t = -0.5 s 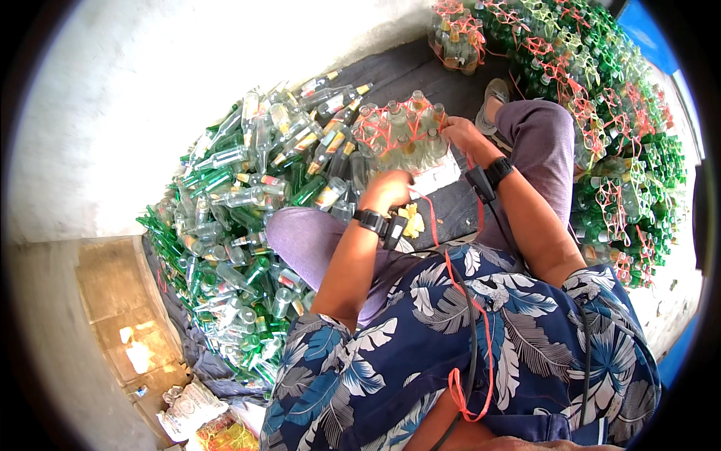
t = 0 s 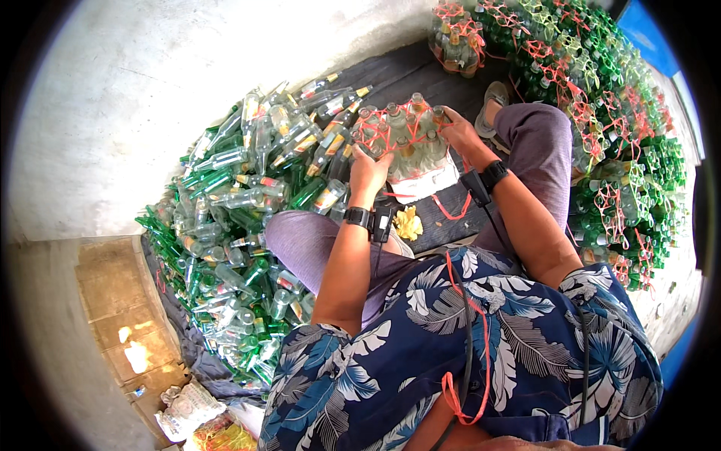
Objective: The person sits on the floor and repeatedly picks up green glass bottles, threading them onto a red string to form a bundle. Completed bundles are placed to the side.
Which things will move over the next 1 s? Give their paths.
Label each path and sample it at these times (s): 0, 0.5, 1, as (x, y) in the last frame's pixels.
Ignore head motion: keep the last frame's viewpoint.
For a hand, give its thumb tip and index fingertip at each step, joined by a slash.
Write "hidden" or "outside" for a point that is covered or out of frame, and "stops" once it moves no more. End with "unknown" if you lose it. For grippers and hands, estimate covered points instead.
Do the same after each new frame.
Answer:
left hand: (391, 156)/(355, 149) (369, 142)/(345, 126) (418, 154)/(421, 148)
right hand: (439, 128)/(434, 109) (425, 153)/(427, 129) (422, 153)/(426, 131)

